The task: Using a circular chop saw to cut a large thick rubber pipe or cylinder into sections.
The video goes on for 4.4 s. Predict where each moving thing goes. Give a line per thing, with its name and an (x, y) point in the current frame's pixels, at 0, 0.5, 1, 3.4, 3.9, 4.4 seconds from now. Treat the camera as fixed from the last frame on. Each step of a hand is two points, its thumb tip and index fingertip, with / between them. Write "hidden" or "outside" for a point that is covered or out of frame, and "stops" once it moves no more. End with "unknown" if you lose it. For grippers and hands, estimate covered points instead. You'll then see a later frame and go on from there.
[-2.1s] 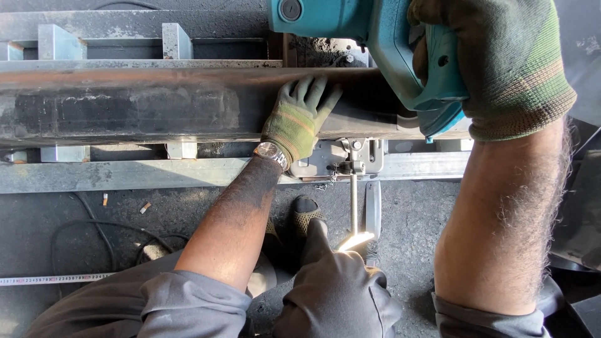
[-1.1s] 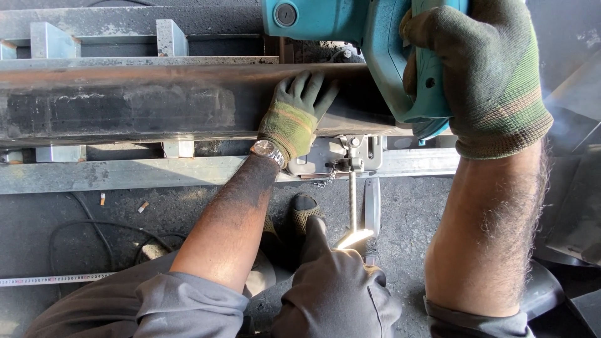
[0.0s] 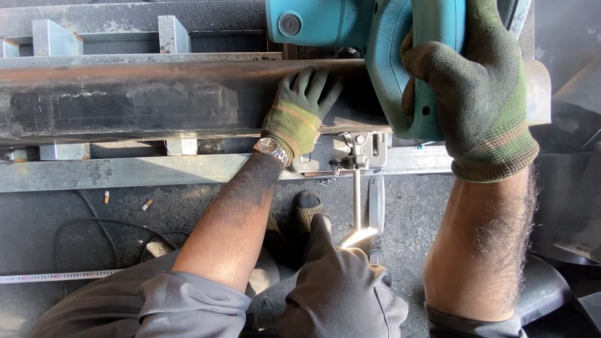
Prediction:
teal chop saw head: (396, 56) (398, 58) (399, 61) hidden (423, 38) (423, 38)
long black rubber pipe: (216, 99) (215, 98) (214, 96) (202, 95) (212, 101) (238, 98)
left hand: (315, 132)/(337, 84) (313, 133)/(336, 85) (316, 124)/(336, 84) (317, 128)/(344, 71) stops
right hand: (404, 56)/(407, 67) (406, 76)/(414, 18) (403, 93)/outside unknown

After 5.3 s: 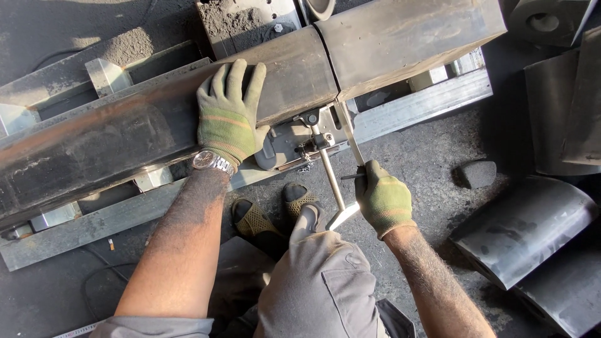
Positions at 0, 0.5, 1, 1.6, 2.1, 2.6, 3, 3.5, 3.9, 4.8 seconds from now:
long black rubber pipe: (169, 127) (171, 122) (171, 122) (174, 116) (177, 101) (261, 74) (259, 69) (244, 91) (240, 88) (170, 117)
short black rubber section: (411, 39) (411, 39) (411, 39) (411, 39) (406, 65) (399, 125) (430, 157) outside outside outside
knife with wrapped handle: (354, 146) (347, 119) (369, 164) (375, 165) (379, 166) (379, 166) (379, 166) (379, 166) (379, 166) (388, 164)
left hand: (268, 131)/(261, 65) (268, 128)/(261, 63) (268, 127)/(260, 61) (270, 126)/(261, 66) (261, 128)/(251, 65) (268, 117)/(267, 53) (268, 108)/(261, 56) (264, 127)/(253, 71) (259, 129)/(250, 67) (264, 129)/(258, 67)
right hand: (360, 174)/(369, 175) (342, 137)/(352, 136) (376, 191)/(384, 194) (386, 93)/(374, 82) (360, 85)/(375, 70) (399, 133)/(414, 118) (463, 164)/(482, 151) outside (419, 211)/(417, 212) (386, 185)/(382, 187)

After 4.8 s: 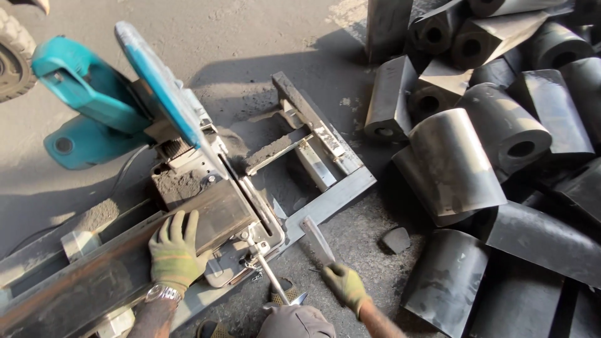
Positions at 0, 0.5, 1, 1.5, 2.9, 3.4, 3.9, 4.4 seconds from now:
long black rubber pipe: (127, 265) (123, 273) (101, 293) (93, 300) (116, 283) stops
left hand: (209, 252)/(194, 210) (214, 251)/(198, 207) (219, 252)/(202, 207) (221, 251)/(205, 206) stops
right hand: (325, 269)/(326, 273) (302, 301)/(295, 310) (294, 310)/(291, 307) (312, 324)/(322, 316) (322, 291)/(315, 325) (299, 310)/outside (280, 289)/(296, 294) (279, 254)/(277, 266)

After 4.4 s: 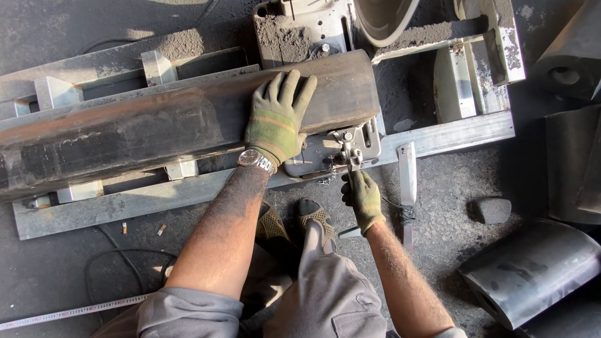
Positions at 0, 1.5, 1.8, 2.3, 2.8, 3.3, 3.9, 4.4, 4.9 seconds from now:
long black rubber pipe: (188, 122) (158, 129) (167, 121) (165, 122) (162, 123) (176, 120) (181, 120) stops
metal vise screw with handle: (355, 195) (341, 192) (335, 181) (324, 175) (318, 174) (322, 172) stops
left hand: (305, 138)/(314, 75) (242, 152)/(244, 101) (175, 157)/(152, 97) (179, 154)/(150, 98) (177, 158)/(145, 101) (178, 157)/(143, 103) stops
right hand: (355, 167)/(343, 177) (352, 187)/(360, 190) (344, 188)/(353, 189) (343, 192)/(346, 194) (343, 192)/(343, 194) (340, 195)/(341, 197) (338, 197)/(339, 200) stops

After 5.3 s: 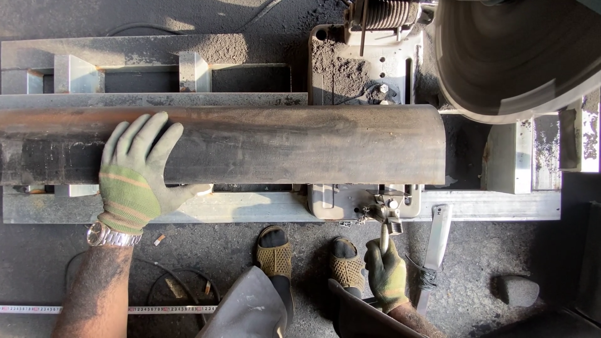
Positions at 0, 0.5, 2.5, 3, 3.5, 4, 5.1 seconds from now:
long black rubber pipe: (224, 145) (220, 146) (244, 139) (212, 148) (254, 158) (270, 154) (291, 152)
metal vise screw with handle: (384, 242) (384, 242) (396, 265) stops
left hand: (209, 188)/(178, 124) (209, 187)/(178, 125) (1, 143)/outside (54, 188)/(101, 183) (68, 184)/(103, 160) (182, 179)/(207, 185) (279, 185)/(285, 184)

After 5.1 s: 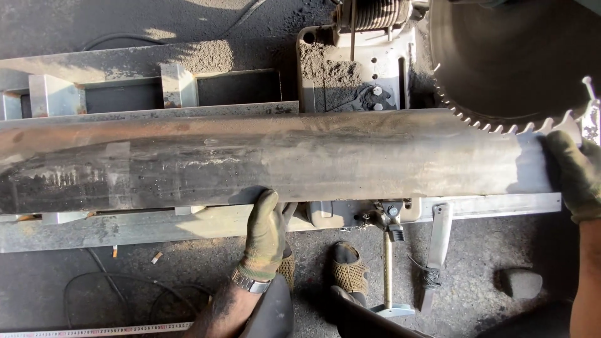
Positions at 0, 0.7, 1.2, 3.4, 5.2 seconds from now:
long black rubber pipe: (282, 160) (302, 170) (312, 175) (317, 165) hidden
left hand: (272, 197)/(277, 193) (216, 209)/(226, 203) (226, 227)/(233, 236) (161, 211)/(198, 163) (120, 124)/(108, 114)
right hand: (557, 140)/(551, 134) (567, 117)/(556, 137) (591, 138)/(572, 160) outside unknown

